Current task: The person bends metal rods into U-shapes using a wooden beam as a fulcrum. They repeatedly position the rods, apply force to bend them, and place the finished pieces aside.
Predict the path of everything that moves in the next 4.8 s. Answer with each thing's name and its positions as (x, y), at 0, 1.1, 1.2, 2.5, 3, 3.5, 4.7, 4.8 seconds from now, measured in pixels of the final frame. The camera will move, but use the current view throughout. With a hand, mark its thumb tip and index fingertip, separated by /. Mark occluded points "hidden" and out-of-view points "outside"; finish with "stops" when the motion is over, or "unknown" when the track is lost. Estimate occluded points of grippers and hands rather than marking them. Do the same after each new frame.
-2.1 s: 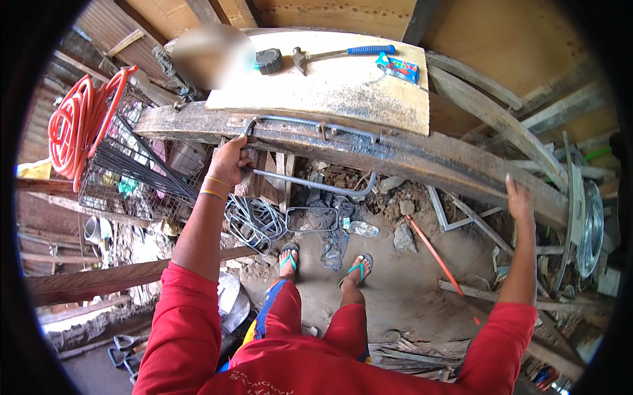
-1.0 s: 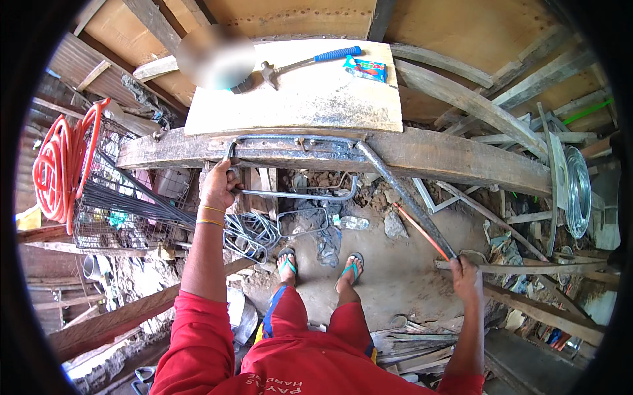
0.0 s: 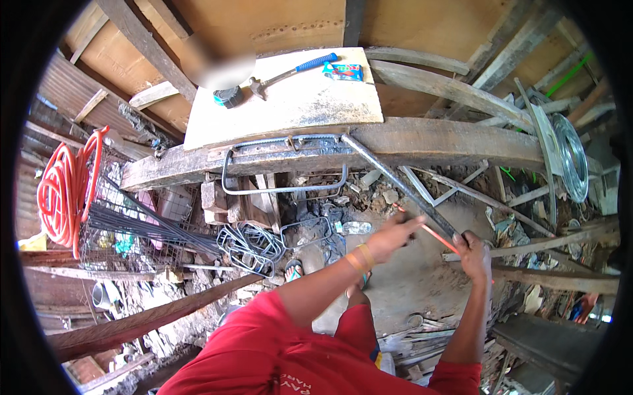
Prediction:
rebar bent into a rectangular loop: (287, 190) (270, 191) (270, 188) (271, 188) (270, 191) (270, 192) (279, 184) (279, 184)
metal bending pipe: (404, 190) (383, 232) (384, 229) (385, 228) (378, 220) (378, 220) (379, 234) (382, 233)
left hand: (421, 213)/(419, 222) (318, 173)/(306, 179) (318, 172)/(306, 179) (324, 171)/(310, 179) (324, 174)/(311, 182) (322, 174)/(309, 181) (404, 237)/(399, 255) (406, 237)/(399, 255)
right hand: (456, 236)/(464, 246) (400, 302)/(399, 311) (400, 300)/(398, 308) (402, 302)/(405, 304) (390, 305)/(395, 303) (391, 304)/(396, 305) stops

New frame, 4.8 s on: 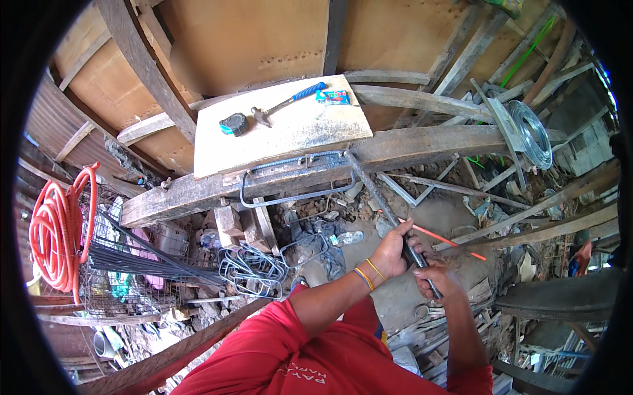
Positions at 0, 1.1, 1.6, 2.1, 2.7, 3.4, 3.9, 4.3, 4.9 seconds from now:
rebar bent into a rectangular loop: (302, 197) (298, 208) (300, 205) (302, 201) (302, 201) (298, 203) (295, 192) (339, 218) (359, 193)
metal bending pipe: (394, 219) (378, 223) (370, 218) (378, 212) (363, 223) (367, 247) (384, 236) (407, 183) (399, 134)
left hand: (411, 219)/(410, 233) (314, 188)/(304, 201) (312, 187)/(303, 192) (402, 228)/(400, 244) (364, 241)/(366, 253) (241, 192)/(247, 192) (235, 172)/(242, 174) (249, 226)/(262, 232) (313, 228)/(323, 236)
right hand: (417, 271)/(419, 274) (402, 280)/(407, 282) (395, 285)/(401, 289) (398, 281)/(404, 289) (363, 292)/(367, 299) (363, 316)/(368, 320) (396, 311)/(400, 311) (463, 230)/(468, 227) (452, 134)/(452, 123)

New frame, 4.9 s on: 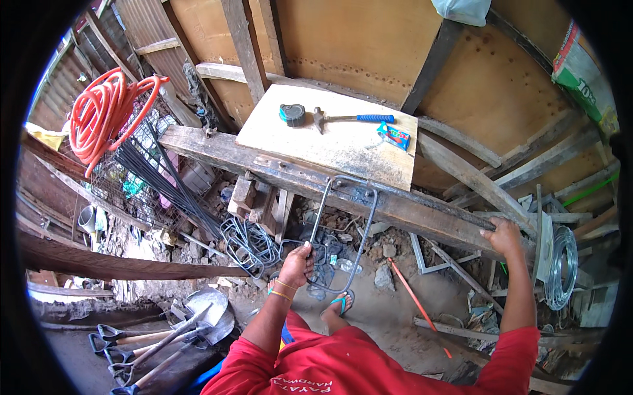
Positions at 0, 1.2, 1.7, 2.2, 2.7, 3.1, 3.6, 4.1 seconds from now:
rebar bent into a rectangular loop: (364, 237) (359, 239) (360, 238) (359, 237) (357, 240) (356, 249) (352, 258) (360, 245)
metal bending pipe: (435, 204) (435, 239) (432, 219) (424, 216) (421, 225) (428, 225) (381, 268) (380, 261)
left hand: (308, 242)/(312, 254) (298, 244)/(298, 257) (297, 246)/(297, 259) (296, 244)/(299, 258) (297, 242)/(300, 255) (304, 236)/(304, 250) (314, 236)/(310, 249) (304, 242)/(303, 256)
right hand: (483, 233)/(491, 222) (471, 268)/(481, 269) (474, 234)/(485, 236) (465, 234)/(477, 236) (461, 256)/(472, 249) (460, 273)/(471, 267) (370, 328)/(381, 332) (373, 333)/(381, 335)

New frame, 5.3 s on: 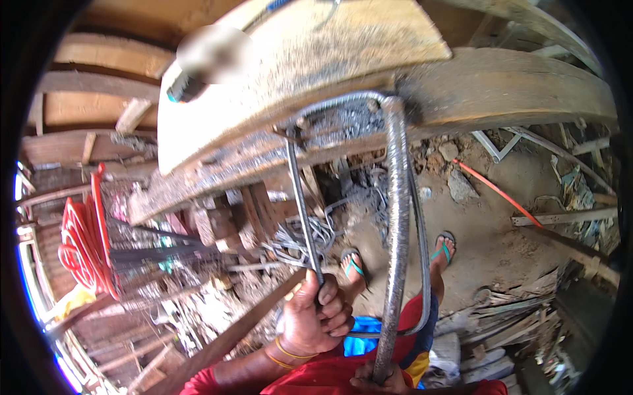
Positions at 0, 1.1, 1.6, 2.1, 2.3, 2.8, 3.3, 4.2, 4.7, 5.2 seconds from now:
rebar bent into a rectangular loop: (419, 217) (424, 205) (254, 336) (272, 273) (258, 268) hidden hidden hidden hidden hidden
metal bending pipe: (398, 232) (460, 210) (454, 236) (430, 243) (391, 231) (321, 153) (341, 159) (496, 187) (541, 237) (476, 311)
long straight rebar rod: hidden hidden hidden hidden hidden (171, 240) (168, 239) (127, 302) (219, 172) (232, 144)
left hand: (304, 269)/(320, 301) (323, 258)/(346, 283) (266, 390)/(289, 394) (316, 301)/(315, 296) (291, 286)/(295, 285) (163, 237)/(162, 239) (156, 231)/(157, 235) unknown
right hand: (351, 379)/(368, 380) (500, 314)/(512, 304) (518, 289)/(527, 283) (515, 289)/(528, 278) (486, 301)/(497, 298) (412, 198)/(445, 175) (434, 232)/(457, 196) (538, 283)/(536, 292) (523, 333)/(507, 345) (451, 390)/outside

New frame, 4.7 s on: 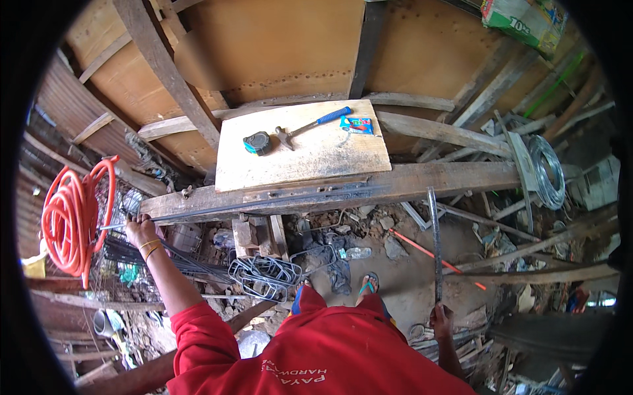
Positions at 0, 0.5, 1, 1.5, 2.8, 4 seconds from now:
metal bending pipe: (437, 250) (405, 289) (400, 295) (392, 294) (403, 236) (407, 190)
long straight rebar rod: (242, 204) (248, 188) (257, 194) (256, 195) (269, 193) (278, 196)
left hand: (126, 214)/(130, 214) (171, 203)/(165, 208) (179, 204)/(176, 207) (166, 194)/(169, 191) (229, 202)/(227, 194) (227, 202)/(225, 194)
right hand: (440, 303)/(434, 316) (403, 344)/(396, 357) (400, 349)/(392, 363) (395, 349)/(389, 362) (431, 278)/(434, 287) (453, 186)/(463, 185)

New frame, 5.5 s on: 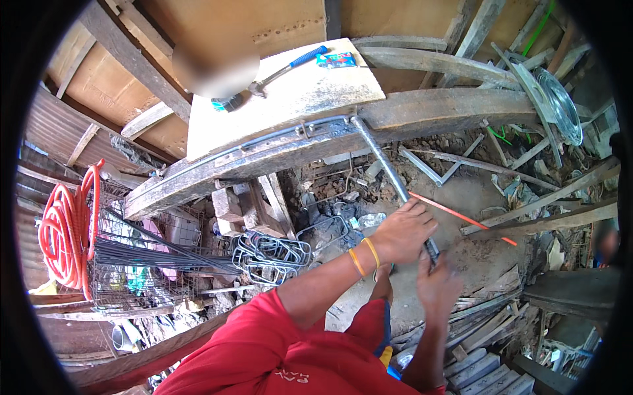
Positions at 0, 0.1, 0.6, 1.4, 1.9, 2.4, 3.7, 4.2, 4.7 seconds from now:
metal bending pipe: (396, 181) (400, 180) (396, 188) (365, 202) (409, 254) (441, 262) (389, 253) (396, 256) (371, 241)
long straight rebar rod: (232, 150) (232, 150) (232, 150) (232, 150) (227, 155) (199, 127) (125, 194) (135, 196) (143, 191)
left hand: (423, 237)/(433, 224) (421, 237)/(433, 223) (441, 233)/(444, 236) (357, 270)/(348, 278) (211, 173)/(208, 159) (188, 135)/(184, 134) (51, 177)/(53, 167) (59, 177)/(62, 170) (93, 174)/(95, 169)
right hand: (427, 251)/(440, 259) (433, 252)/(444, 258) (437, 273)/(439, 271) (320, 301)/(324, 307) (405, 341)/(402, 338) (400, 347)/(406, 354) (443, 297)/(463, 301) (456, 294)/(475, 297) (444, 280)/(458, 277)

